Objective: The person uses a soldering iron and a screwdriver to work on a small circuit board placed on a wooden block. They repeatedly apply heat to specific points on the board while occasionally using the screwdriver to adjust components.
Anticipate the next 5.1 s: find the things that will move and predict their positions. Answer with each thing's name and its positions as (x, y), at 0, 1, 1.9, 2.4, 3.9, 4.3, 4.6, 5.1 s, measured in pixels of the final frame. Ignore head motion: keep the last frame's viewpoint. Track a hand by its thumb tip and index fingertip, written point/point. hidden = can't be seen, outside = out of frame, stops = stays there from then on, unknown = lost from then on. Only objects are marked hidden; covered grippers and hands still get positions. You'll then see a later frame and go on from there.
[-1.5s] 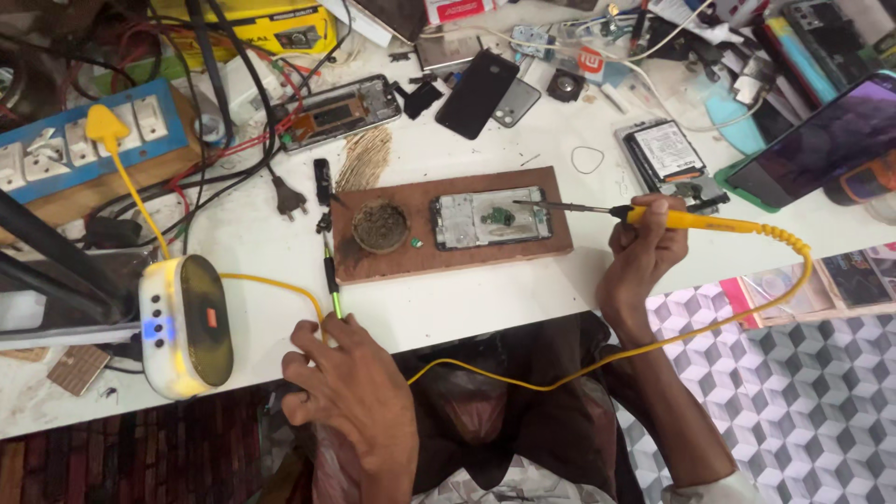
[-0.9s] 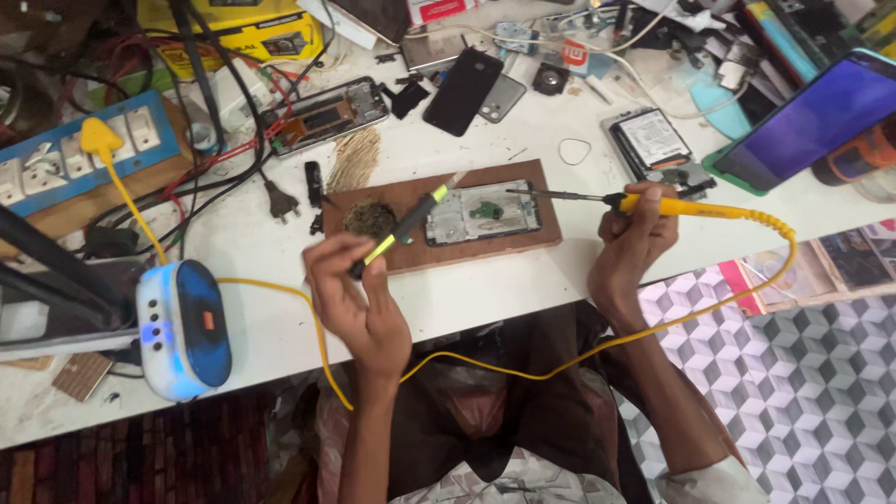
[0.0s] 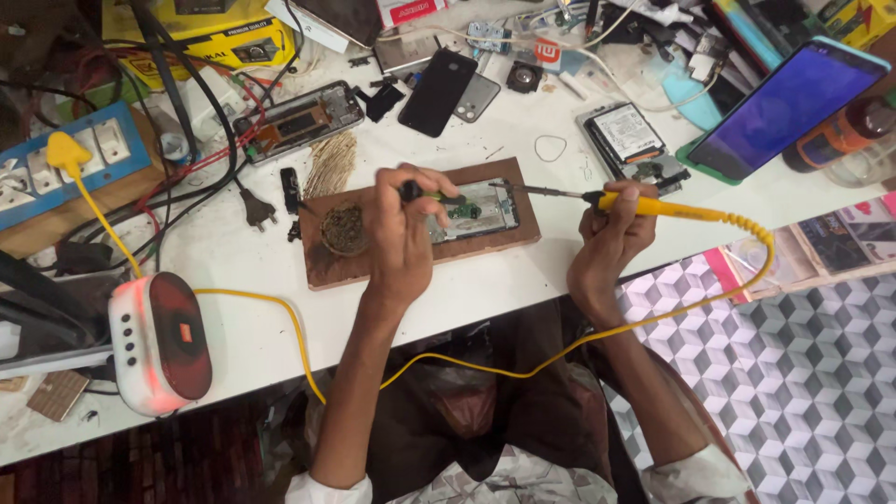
yellow soldering iron: (633, 204) (630, 211) (586, 213) (584, 216) (557, 168) (526, 186) (489, 257) (505, 280)
black and green screwdriver: (431, 195) (421, 214) (421, 211) (429, 213) (272, 278) stops
left hand: (430, 197)/(432, 191) (430, 210)/(433, 202) (436, 208)/(439, 200) (442, 207)/(443, 200) (590, 184)/(593, 140) (591, 216)/(589, 153) (583, 294)/(572, 240) (588, 321)/(614, 286)
right hand: (636, 191)/(611, 195) (633, 197)/(608, 199) (576, 200)/(562, 204) (577, 204)/(565, 208) (502, 207)/(507, 175) (606, 231)/(656, 174) (732, 188)/(775, 140) (739, 227)/(785, 180)

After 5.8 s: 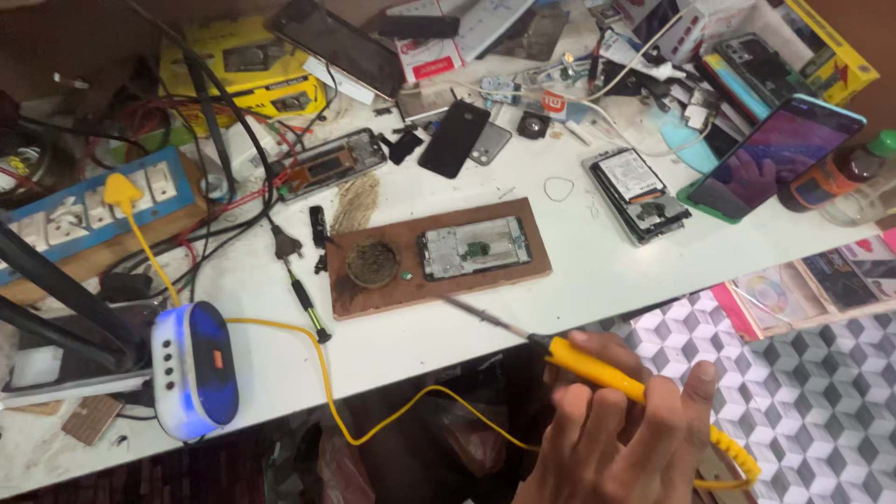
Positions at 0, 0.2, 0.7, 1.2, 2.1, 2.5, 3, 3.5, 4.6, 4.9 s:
yellow soldering iron: (588, 367) (602, 341) (629, 250) (587, 231) (593, 226) (557, 237) (567, 247) (571, 245) (595, 240) (589, 240)
black and green screwdriver: (304, 298) (304, 298) (304, 298) (293, 293) (289, 299) (289, 311) (289, 311) (289, 311) (282, 312) (278, 306)
left hand: (663, 393)/(699, 353) (673, 411)/(681, 363) (351, 353)/(320, 341) (319, 329)/(302, 338) (329, 329)/(309, 324) outside/(858, 294) (876, 171)/(756, 165) outside (340, 331)/(315, 327) (323, 324)/(298, 330)
right hand: (569, 382)/(594, 342) (594, 364)/(613, 330) (630, 248)/(624, 238) (580, 225)/(581, 215) (579, 222)/(588, 207) (537, 230)/(549, 213) (545, 234)/(556, 221) (555, 239)/(563, 223) (588, 230)/(593, 221) (583, 229)/(587, 221)

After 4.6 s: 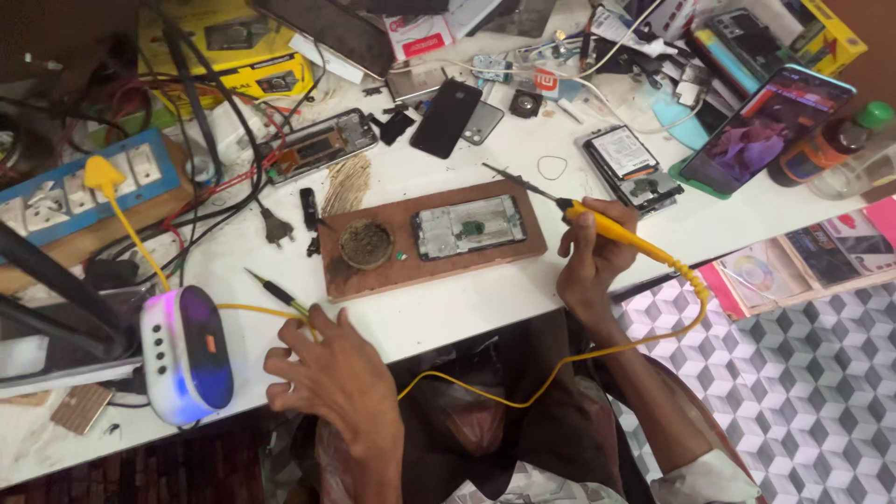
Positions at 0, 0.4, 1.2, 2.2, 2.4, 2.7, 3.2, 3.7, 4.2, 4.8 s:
yellow soldering iron: (596, 221) (591, 221) (583, 237) (517, 209) (488, 236) (457, 260) (530, 227) (639, 218) (625, 224) (621, 225)
black and green screwdriver: (283, 297) (278, 290) (282, 291) (342, 295) (334, 300) (326, 300) (338, 309) (438, 206) (454, 193) (459, 181)
left hand: (342, 315)/(317, 311) (325, 308)/(300, 314) (285, 316)/(268, 333) (358, 294)/(352, 311) (352, 296)/(346, 311) (343, 298)/(338, 310) (337, 327)/(337, 328) (449, 213)/(447, 197) (456, 193)/(462, 180) (463, 178)/(469, 162)
right hand: (590, 212)/(594, 202) (585, 211)/(588, 203) (565, 229)/(573, 218) (509, 208)/(505, 197) (474, 236)/(474, 220) (439, 268)/(438, 245) (522, 229)/(524, 218) (639, 208)/(632, 203) (621, 216)/(619, 213) (616, 212)/(616, 211)

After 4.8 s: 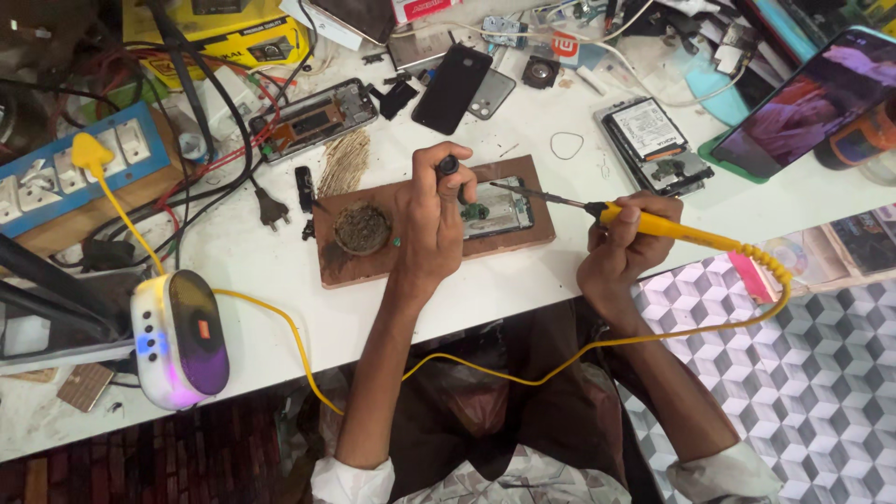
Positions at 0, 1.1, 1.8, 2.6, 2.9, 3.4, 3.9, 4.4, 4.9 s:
yellow soldering iron: (636, 220) (628, 219) (623, 211) (619, 220) (608, 207) (554, 148) (525, 115) (514, 133) (556, 151)
black and green screwdriver: (452, 174) (470, 185) (460, 182) (458, 174) (460, 176) (461, 178) (457, 175) (457, 180) (449, 181)
left hand: (455, 172)/(464, 151) (475, 182)/(482, 171) (455, 184)/(467, 169) (459, 178)/(468, 163) (456, 184)/(470, 162) (459, 183)/(470, 164) (456, 183)/(464, 159) (453, 187)/(463, 165) (453, 187)/(460, 166)
right hand: (631, 205)/(631, 203) (621, 201)/(619, 204) (616, 195)/(614, 201) (610, 205)/(612, 209) (593, 187)/(599, 200) (524, 148)/(542, 161) (489, 124)/(525, 148) (485, 139)/(511, 155) (526, 150)/(537, 170)

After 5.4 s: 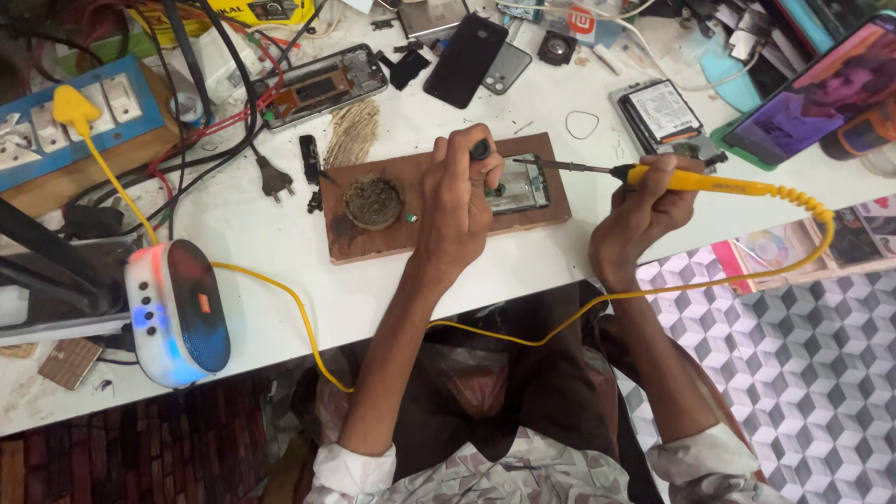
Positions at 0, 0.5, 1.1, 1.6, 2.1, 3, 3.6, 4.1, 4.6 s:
yellow soldering iron: (664, 178) (637, 183) (637, 183) (634, 184) (646, 179) (658, 187) (635, 195) (635, 196) (620, 164)
right hand: (674, 161)/(653, 168) (640, 168)/(621, 173) (638, 169)/(618, 172) (639, 166)/(618, 171) (642, 162)/(629, 159) (669, 173)/(643, 173) (638, 178)/(616, 183) (638, 178)/(619, 186) (609, 141)/(596, 161)

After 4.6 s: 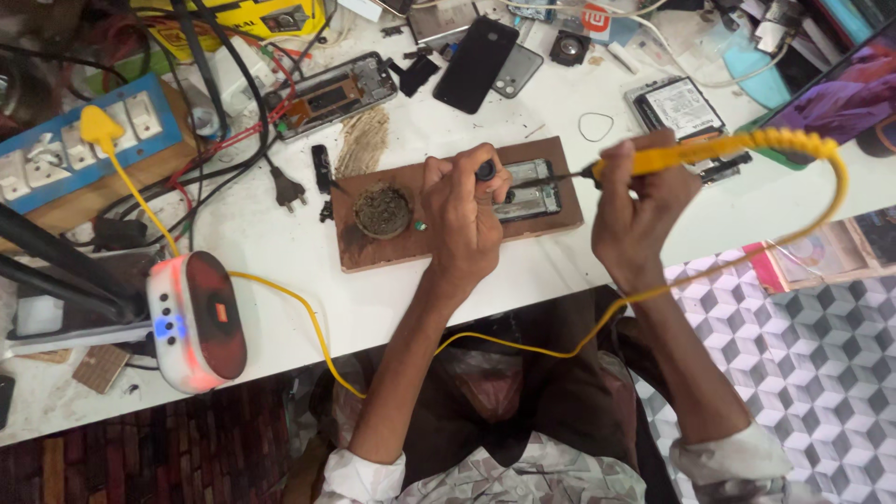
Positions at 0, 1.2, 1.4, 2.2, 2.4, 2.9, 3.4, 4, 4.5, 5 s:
yellow soldering iron: (633, 164) (573, 87) (573, 102) (624, 177) (618, 188) (619, 184) (627, 186) (625, 194) (558, 218) (492, 243)
black and green screwdriver: (487, 176) (486, 171) (491, 173) (505, 202) (503, 206) (497, 209) (492, 240) (458, 268) (341, 286) (329, 296)
left hand: (488, 168)/(501, 159) (482, 169)/(496, 153) (484, 178)/(503, 157) (501, 198)/(518, 190) (498, 201)/(513, 194) (490, 204)/(507, 199) (524, 270)/(519, 275) (485, 300)/(494, 302) (366, 293)/(370, 309) (358, 295)/(360, 315)
right hand: (621, 140)/(608, 161) (521, 101)/(548, 126) (539, 114)/(554, 134) (604, 165)/(615, 147) (600, 172)/(610, 156) (602, 169)/(609, 157) (614, 170)/(621, 159) (607, 186)/(621, 171) (548, 224)/(554, 197) (469, 251)/(472, 228)

